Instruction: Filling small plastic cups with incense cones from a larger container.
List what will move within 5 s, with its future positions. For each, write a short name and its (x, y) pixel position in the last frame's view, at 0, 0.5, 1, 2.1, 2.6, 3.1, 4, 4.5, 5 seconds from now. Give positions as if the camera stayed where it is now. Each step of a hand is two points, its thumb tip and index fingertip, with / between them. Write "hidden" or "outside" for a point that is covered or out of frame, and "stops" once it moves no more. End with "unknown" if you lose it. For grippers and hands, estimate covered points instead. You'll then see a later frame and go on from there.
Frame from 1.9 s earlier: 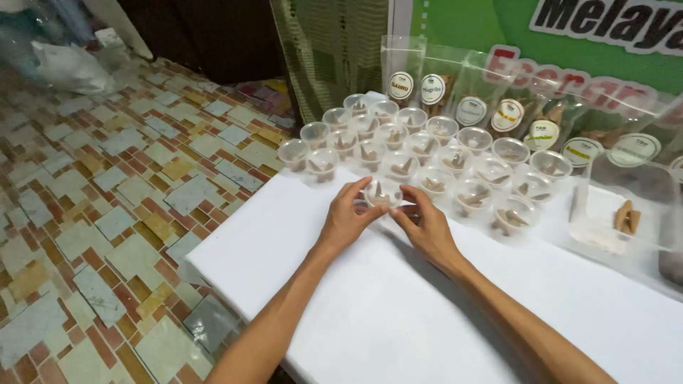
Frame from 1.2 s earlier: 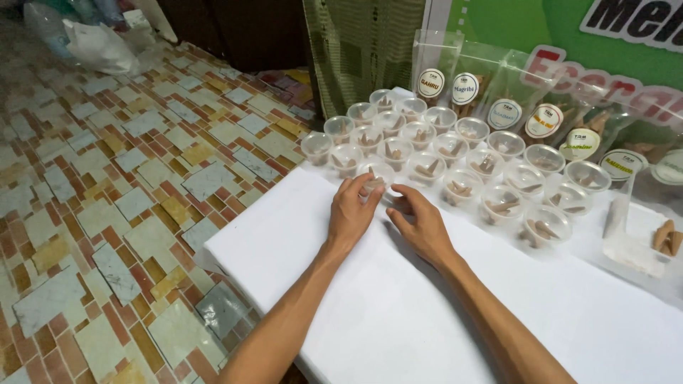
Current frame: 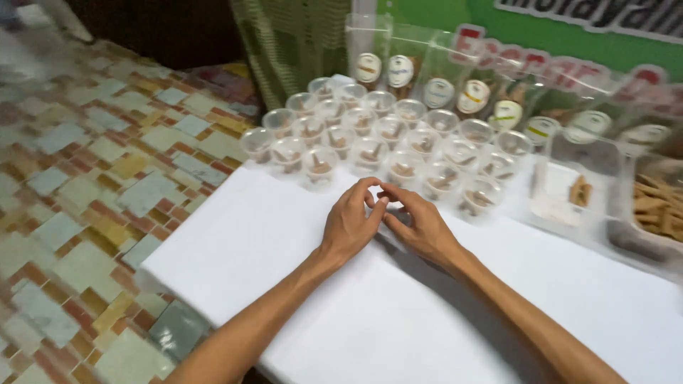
small clear plastic cup: hidden outside outside (574, 241) (570, 241) (578, 237) (576, 236) stops
brown incense cone: hidden hidden hidden hidden hidden hidden hidden (596, 229) (571, 239)
left hand: (384, 201)/(379, 184) (665, 288)/(665, 270) outside (575, 250)/(562, 232) (569, 253)/(550, 237) (567, 254)/(551, 238) (566, 253)/(552, 238) (569, 255)/(557, 231) (571, 259)/(557, 230)
right hand: (380, 218)/(380, 186) (647, 314)/(659, 275) outside (593, 240)/(588, 226) (585, 243)/(582, 231) (591, 193)/(590, 185) (578, 183)/(579, 180) (588, 225)/(586, 222) (562, 236)/(560, 234)

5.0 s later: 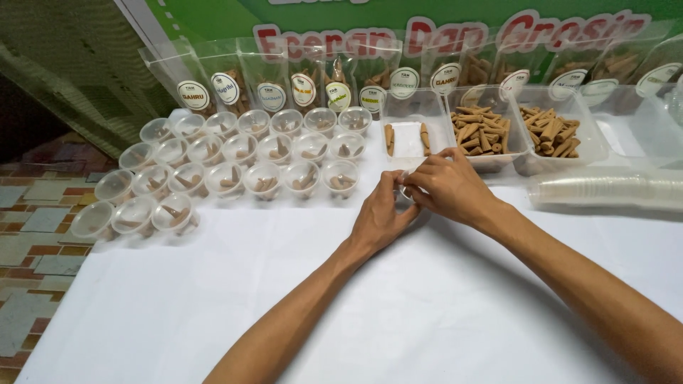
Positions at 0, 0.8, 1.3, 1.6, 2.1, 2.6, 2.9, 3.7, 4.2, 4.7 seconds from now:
left hand: (421, 206)/(402, 186) (423, 205)/(402, 185) (417, 202)/(397, 174) (415, 201)/(395, 171) (431, 202)/(412, 160) (455, 213)/(462, 204) (463, 229)/(444, 218) (417, 200)/(403, 170) stops
right hand: (411, 188)/(410, 186) (444, 167)/(437, 161) (457, 157)/(453, 150) (482, 147)/(476, 140) (462, 181)/(456, 179) (481, 155)/(474, 144) (474, 168)/(473, 161) (424, 138)/(422, 134) (425, 135)/(417, 135) (423, 135)/(413, 130)

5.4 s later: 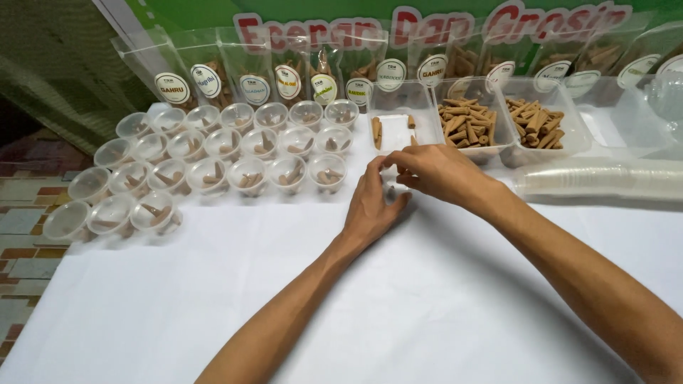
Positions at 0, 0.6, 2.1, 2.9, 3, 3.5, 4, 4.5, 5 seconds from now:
brown incense cone: hidden hidden hidden (404, 138) (407, 156) (404, 185) stops
right hand: (404, 178)/(389, 165) (400, 183)/(387, 172) (411, 115)/(408, 117) (409, 139)/(404, 135) (412, 161)/(406, 157) (413, 183)/(411, 182) (412, 166)/(410, 166) (414, 146)/(411, 135) (416, 148)/(408, 139)

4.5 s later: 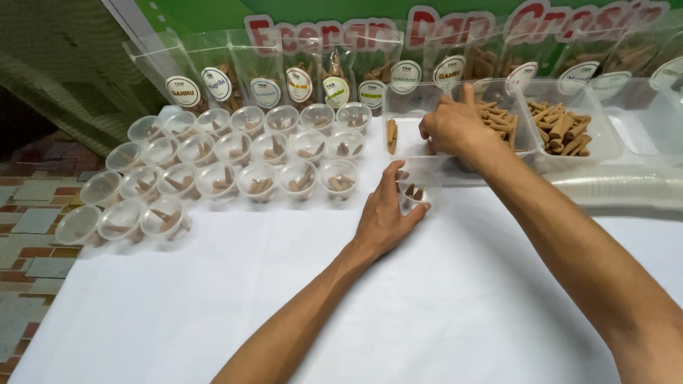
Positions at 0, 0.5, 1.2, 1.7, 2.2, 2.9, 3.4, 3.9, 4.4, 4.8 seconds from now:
small clear plastic cup: (417, 191) (417, 192) (416, 191) (416, 194) (419, 193) (432, 194) (561, 208) (593, 223) stops
brown incense cone: (410, 190) (410, 190) (410, 190) (410, 190) (410, 190) (424, 195) (549, 207) (582, 221) stops
brown incense cone: (418, 194) (418, 194) (418, 194) (418, 194) (418, 194) (435, 198) (562, 214) (595, 229) stops
brown incense cone: hidden hidden (431, 142) (426, 196) (429, 199) (445, 205) (579, 221) (616, 235) stops
left hand: (425, 207)/(402, 162) (425, 207)/(403, 162) (425, 206)/(403, 163) (428, 207)/(405, 163) (428, 208)/(405, 163) (442, 214)/(423, 172) (564, 231)/(554, 181) (595, 245)/(590, 194) stops
right hand: (430, 151)/(427, 139) (432, 152)/(423, 144) (436, 140)/(434, 133) (430, 195)/(422, 190) (434, 196)/(428, 186) (453, 204)/(448, 187) (648, 144)/(645, 136) (599, 125)/(602, 110) (583, 132)/(586, 121) (592, 118)/(603, 114)

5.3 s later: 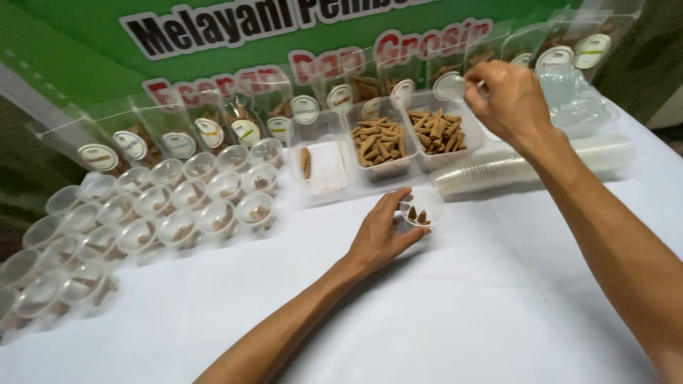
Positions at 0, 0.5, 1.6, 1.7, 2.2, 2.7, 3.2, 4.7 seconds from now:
small clear plastic cup: (422, 210) (325, 215) stops
clear round plastic lid: (461, 94) (346, 196) (344, 210) (341, 212) (339, 221) (342, 220) (335, 220) (341, 219)
brown incense cone: (412, 213) (317, 218) (316, 211) stops
brown incense cone: (422, 217) (327, 219) (326, 211) stops
brown incense cone: (427, 222) (332, 221) hidden hidden hidden hidden hidden hidden
left hand: (426, 231)/(411, 191) (333, 229)/(309, 195) (327, 219)/(318, 201) (322, 216)/(320, 210) (329, 216)/(332, 216) (335, 221)/(335, 218) (321, 211)/(329, 214) (334, 222)/(336, 219)
right hand: (469, 83)/(467, 80) (362, 190)/(358, 181) (360, 200)/(353, 195) (363, 199)/(352, 197) (355, 205)/(345, 207) (356, 201)/(348, 208) (351, 208)/(344, 216) (357, 201)/(348, 211)

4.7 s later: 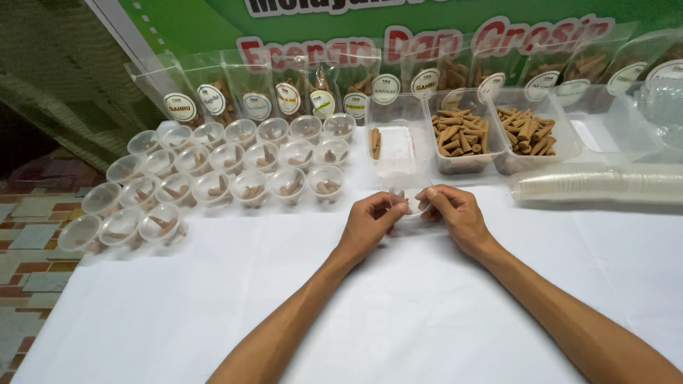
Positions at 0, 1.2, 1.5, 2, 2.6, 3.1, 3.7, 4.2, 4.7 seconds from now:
left hand: (408, 206)/(407, 204) (404, 203)/(407, 209) (413, 213)/(411, 212) (398, 195)/(403, 200) (405, 204)/(410, 210) (407, 208)/(408, 209) (400, 199)/(406, 204) (403, 202)/(408, 210) (395, 194)/(400, 201)

